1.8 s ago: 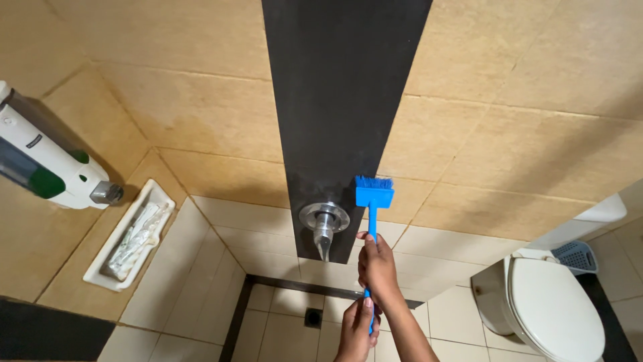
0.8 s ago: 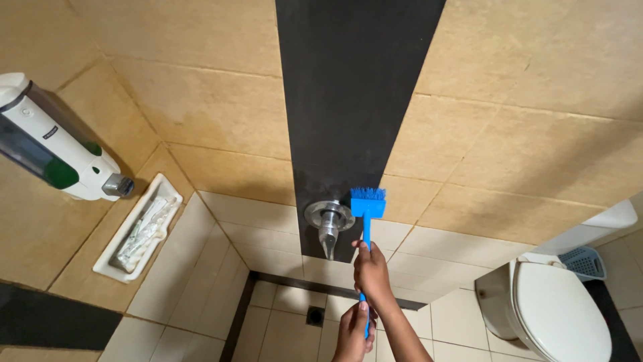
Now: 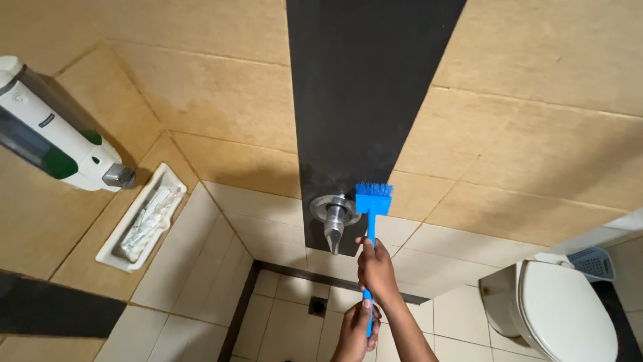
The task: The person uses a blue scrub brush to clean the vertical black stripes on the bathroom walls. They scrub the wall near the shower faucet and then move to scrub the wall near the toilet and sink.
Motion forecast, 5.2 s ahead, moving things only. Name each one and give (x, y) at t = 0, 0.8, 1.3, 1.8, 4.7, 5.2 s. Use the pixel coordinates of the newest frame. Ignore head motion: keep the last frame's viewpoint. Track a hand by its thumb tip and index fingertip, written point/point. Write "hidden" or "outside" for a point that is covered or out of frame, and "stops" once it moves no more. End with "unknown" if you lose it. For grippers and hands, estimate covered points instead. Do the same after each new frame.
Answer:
blue scrub brush: (372, 227) (371, 223) (361, 225) (350, 229) (352, 207) (341, 212)
left hand: (365, 301)/(376, 318) (364, 299)/(373, 317) (357, 298)/(364, 316) (350, 299)/(359, 316) unknown
right hand: (368, 238)/(357, 243) (365, 236)/(354, 240) (357, 234)/(346, 241) (346, 238)/(338, 247) (350, 218)/(337, 225) (337, 225)/(326, 230)

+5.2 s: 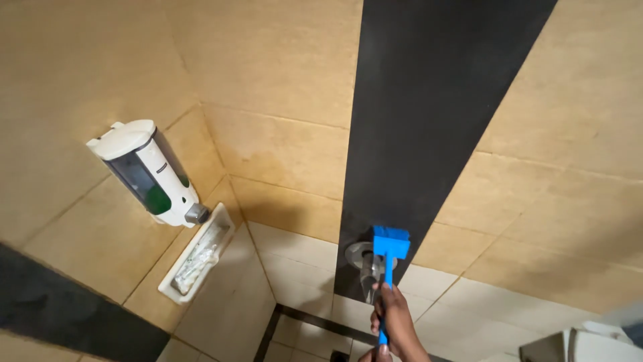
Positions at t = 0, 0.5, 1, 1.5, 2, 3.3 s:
blue scrub brush: (389, 270) (357, 259) (357, 270) (354, 252) (348, 255) (348, 268)
right hand: (385, 284)/(373, 288) (350, 270)/(341, 277) (350, 280)/(344, 292) (345, 263)/(340, 278) (340, 267)/(331, 279) (340, 277)/(333, 286)

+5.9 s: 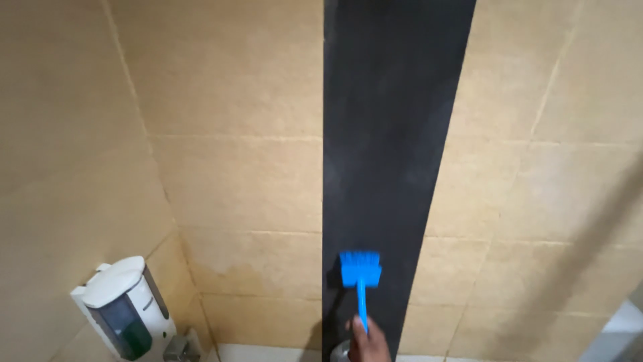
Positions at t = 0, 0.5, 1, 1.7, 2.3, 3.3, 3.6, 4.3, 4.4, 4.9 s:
blue scrub brush: (362, 301) (372, 211) (362, 263) (373, 259) (401, 274) (391, 337) (376, 290) (367, 318) (374, 308) (383, 316)
right hand: (356, 321)/(350, 328) (363, 232)/(352, 241) (353, 278)/(348, 293) (364, 274)/(360, 285) (398, 291)/(392, 302) (396, 360)/outside (380, 317)/(366, 323) (364, 340)/(355, 351) (368, 331)/(363, 344) (379, 336)/(375, 347)

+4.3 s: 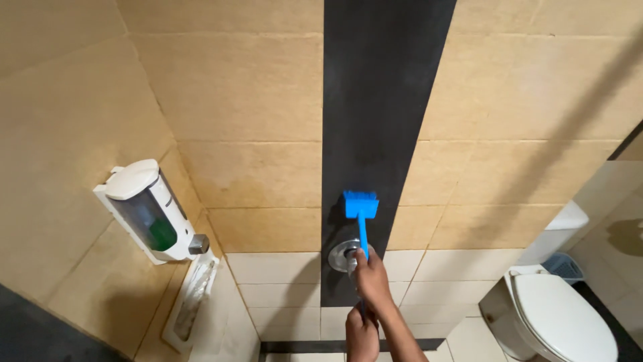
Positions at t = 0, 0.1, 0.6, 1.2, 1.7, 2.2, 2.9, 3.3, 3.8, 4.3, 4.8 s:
blue scrub brush: (363, 232) (370, 223) (377, 230) (393, 228) (423, 208) (411, 223) (399, 234) (395, 216) (386, 243) (371, 239) (378, 243)
left hand: (367, 306)/(374, 315) (370, 300)/(377, 306) (383, 301)/(387, 315) (400, 299)/(407, 310) (425, 283)/(432, 294) (416, 295)/(425, 304) (402, 291)/(410, 304) (401, 288)/(408, 304) (391, 310)/(398, 325) (378, 305)/(385, 321) (382, 311)/(389, 330)
right hand: (362, 249)/(353, 259) (365, 242)/(361, 252) (375, 245)/(371, 255) (395, 244)/(392, 257) (423, 226)/(417, 236) (417, 239)/(412, 251) (402, 250)/(397, 262) (393, 235)/(392, 248) (383, 259)/(383, 272) (370, 254)/(365, 267) (376, 259)/(371, 270)

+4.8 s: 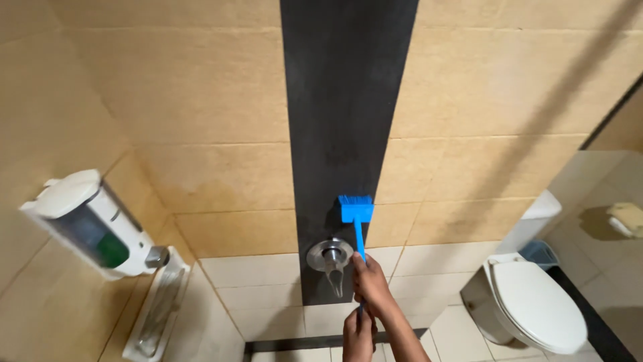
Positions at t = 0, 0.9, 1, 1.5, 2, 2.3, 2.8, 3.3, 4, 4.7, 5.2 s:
blue scrub brush: (359, 237) (397, 226) (399, 228) (416, 229) (418, 225) (417, 225) (421, 225) (416, 250) (410, 223) (398, 229) (421, 249)
left hand: (364, 304)/(371, 322) (404, 297)/(411, 311) (409, 296)/(418, 309) (430, 294)/(439, 305) (431, 289)/(439, 300) (428, 289)/(437, 303) (431, 292)/(438, 305) (427, 311)/(436, 326) (421, 293)/(428, 306) (409, 298)/(418, 312) (429, 316)/(436, 332)
right hand: (356, 253)/(351, 265) (399, 242)/(392, 253) (403, 245)/(397, 255) (423, 245)/(418, 256) (426, 240)/(421, 251) (425, 241)/(419, 252) (426, 241)/(420, 252) (419, 262)/(414, 275) (412, 239)/(406, 253) (400, 245)/(394, 258) (422, 263)/(416, 276)

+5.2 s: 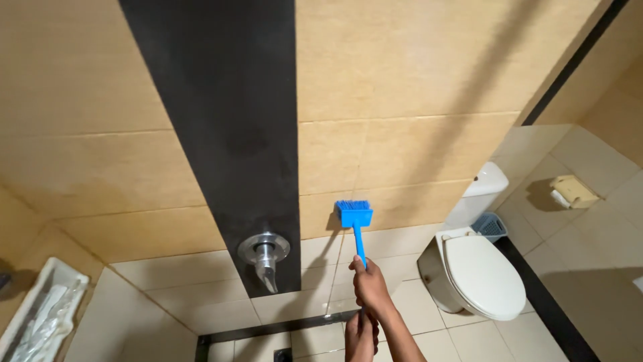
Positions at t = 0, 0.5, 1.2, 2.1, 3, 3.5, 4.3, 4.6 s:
blue scrub brush: (359, 240) (377, 224) (397, 234) (465, 249) (629, 335) outside outside outside
left hand: (366, 309)/(373, 324) (390, 292)/(398, 306) (410, 298)/(420, 310) (455, 317)/(461, 334) outside outside outside outside
right hand: (356, 257)/(351, 270) (380, 241)/(375, 254) (406, 248)/(401, 261) (466, 261)/(458, 271) (619, 335)/(603, 336) outside outside outside

